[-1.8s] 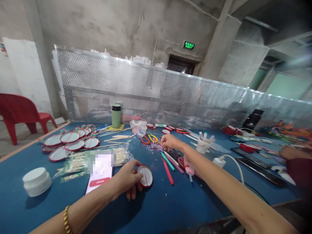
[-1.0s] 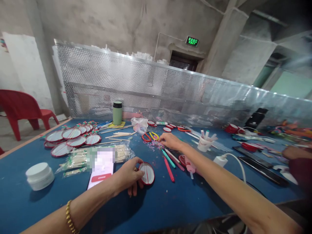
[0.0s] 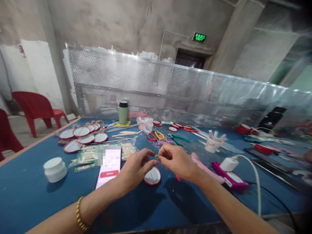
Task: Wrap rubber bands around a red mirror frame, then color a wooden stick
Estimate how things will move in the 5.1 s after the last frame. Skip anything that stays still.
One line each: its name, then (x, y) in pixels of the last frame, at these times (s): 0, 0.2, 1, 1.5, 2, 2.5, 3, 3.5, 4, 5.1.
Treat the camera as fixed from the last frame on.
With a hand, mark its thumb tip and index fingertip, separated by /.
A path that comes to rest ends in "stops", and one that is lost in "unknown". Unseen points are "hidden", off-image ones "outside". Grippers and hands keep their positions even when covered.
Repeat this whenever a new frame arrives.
round red-framed mirror: (152, 175) (152, 175) (152, 175) (153, 175) (155, 174) (167, 182) (166, 185) (165, 183) (163, 181) (160, 179)
yellow rubber band: (156, 157) (153, 162) (157, 173) (181, 163) (176, 169) (175, 174) (169, 175) (169, 177) (166, 178) hidden
left hand: (156, 160)/(155, 159) (153, 161)/(152, 168) (155, 165)/(154, 170) (156, 182)/(152, 164) (156, 187)/(156, 166) (163, 193)/(171, 169) (164, 199)/(167, 170) (164, 198)/(169, 166) (162, 191)/(166, 164) (158, 183)/(165, 163)
right hand: (159, 157)/(160, 159) (156, 164)/(156, 167) (157, 179)/(153, 184) (178, 171)/(170, 161) (173, 178)/(167, 167) (170, 181)/(162, 169) (164, 180)/(161, 175) (162, 179)/(160, 175) (167, 172)/(160, 171) (168, 173)/(160, 168)

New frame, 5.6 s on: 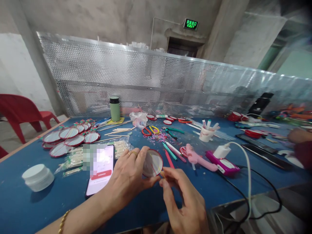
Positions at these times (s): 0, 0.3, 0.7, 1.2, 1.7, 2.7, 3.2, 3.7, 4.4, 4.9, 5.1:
round red-framed mirror: (152, 164) (153, 163) (154, 165) (154, 166) (156, 169) (160, 164) (158, 164) (161, 165) (159, 166) (156, 160) (156, 159)
yellow rubber band: (153, 164) (154, 165) (155, 166) (156, 167) (158, 169) (162, 164) (161, 163) (163, 164) (161, 165) (158, 158) (158, 159)
left hand: (156, 172)/(150, 149) (158, 173)/(148, 149) (159, 174)/(150, 150) (157, 174)/(151, 150) (157, 180)/(154, 152) (156, 161)/(152, 173) (154, 161)/(152, 172) (150, 154)/(151, 168) (153, 164)/(152, 171) (147, 164)/(147, 169) (147, 164)/(147, 169)
right hand: (166, 184)/(161, 173) (168, 188)/(164, 176) (167, 188)/(169, 172) (172, 183)/(175, 171) (171, 173)/(167, 165) (168, 162)/(167, 164) (164, 161)/(163, 161) (166, 163)/(165, 158) (165, 165)/(163, 160) (170, 173)/(168, 170) (162, 174)/(160, 171)

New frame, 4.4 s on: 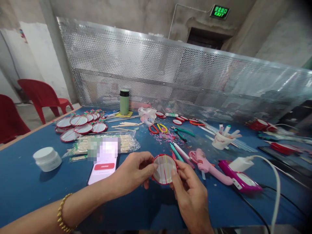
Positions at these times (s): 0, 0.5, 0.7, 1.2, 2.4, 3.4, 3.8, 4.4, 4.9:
round red-framed mirror: (165, 170) (163, 162) (163, 162) (164, 165) (166, 169) (166, 170) (165, 170) (165, 169) (160, 166)
yellow rubber band: (167, 169) (165, 161) (165, 162) (166, 167) (168, 173) (168, 174) (168, 174) (166, 171) (164, 161)
left hand: (158, 166)/(156, 173) (151, 165)/(151, 171) (152, 166)/(151, 170) (153, 171)/(155, 169) (151, 174)/(158, 170) (150, 175)/(159, 169) (151, 176)/(158, 170) (150, 171)/(155, 170) (151, 167)/(148, 176)
right hand: (172, 170)/(169, 163) (177, 180)/(175, 177) (168, 180)/(166, 177) (165, 180)/(167, 175) (171, 185)/(167, 189) (172, 187)/(170, 189) (170, 187)/(168, 192) (167, 185)/(167, 187) (168, 168)/(162, 167)

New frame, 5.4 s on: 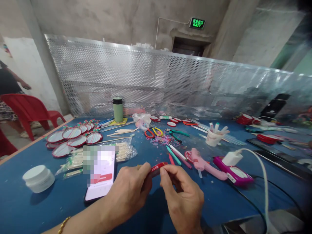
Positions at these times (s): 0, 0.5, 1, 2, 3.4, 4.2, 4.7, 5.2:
round red-framed mirror: (158, 168) (158, 168) (158, 168) (156, 170) (153, 164) (155, 167) (159, 168) (160, 169)
yellow rubber band: (160, 166) (161, 168) (162, 168) (159, 169) (154, 164) (160, 165) (163, 165) (165, 168)
left hand: (146, 173)/(147, 183) (147, 173)/(148, 183) (143, 174)/(148, 180) (150, 172)/(151, 180) (149, 164)/(147, 174) (147, 169)/(143, 179) (146, 173)/(147, 184) (145, 172)/(149, 183)
right hand: (163, 171)/(159, 174) (162, 174)/(159, 176) (164, 172)/(162, 176) (168, 172)/(163, 174) (158, 179)/(156, 182) (167, 167)/(163, 167) (165, 169)/(162, 171) (167, 173)/(164, 178)

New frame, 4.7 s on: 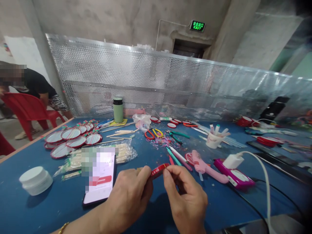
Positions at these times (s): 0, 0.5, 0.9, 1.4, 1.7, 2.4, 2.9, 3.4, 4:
yellow rubber band: (164, 168) (166, 171) (167, 172) (168, 172) (167, 172) (165, 170) (156, 167) (158, 168) (158, 171)
left hand: (146, 176)/(148, 187) (146, 175)/(149, 186) (144, 176)/(148, 185) (143, 177)/(149, 185) (143, 176)/(149, 184) (146, 175)/(147, 187) (152, 167)/(149, 176) (152, 167)/(150, 177) (154, 169)/(150, 181)
right hand: (166, 171)/(163, 174) (168, 176)/(165, 181) (171, 175)/(167, 179) (170, 177)/(167, 181) (169, 178)/(165, 181) (166, 177)/(163, 179) (173, 184)/(168, 181) (163, 181)/(160, 183) unknown

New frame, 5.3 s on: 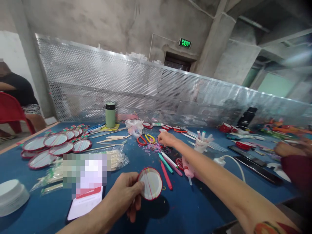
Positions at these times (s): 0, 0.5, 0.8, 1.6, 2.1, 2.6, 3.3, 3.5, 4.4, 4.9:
round red-framed mirror: (150, 183) (150, 182) (148, 189) (148, 195) (149, 196) (150, 196) (147, 195) (149, 198) stops
yellow rubber band: (149, 183) (148, 181) (148, 188) (148, 194) (150, 195) (150, 195) (148, 195) hidden hidden hidden
pink rubber band: hidden hidden hidden hidden hidden hidden (149, 155) (153, 190) (147, 195) (166, 212)
left hand: (150, 182)/(145, 191) (147, 182)/(144, 191) (142, 192)/(142, 198) (138, 195)/(137, 203) (140, 195)/(137, 204) (138, 194)/(138, 206) (141, 186)/(136, 192) (151, 189)/(155, 187) (141, 185)/(147, 186) (157, 221)/(163, 221)
right hand: (158, 143)/(158, 140) (158, 143)/(158, 140) (162, 141)/(161, 144) (162, 140)/(160, 140) (151, 142)/(150, 143) (138, 145)/(139, 145) (151, 161)/(151, 161) (153, 191)/(154, 197) unknown

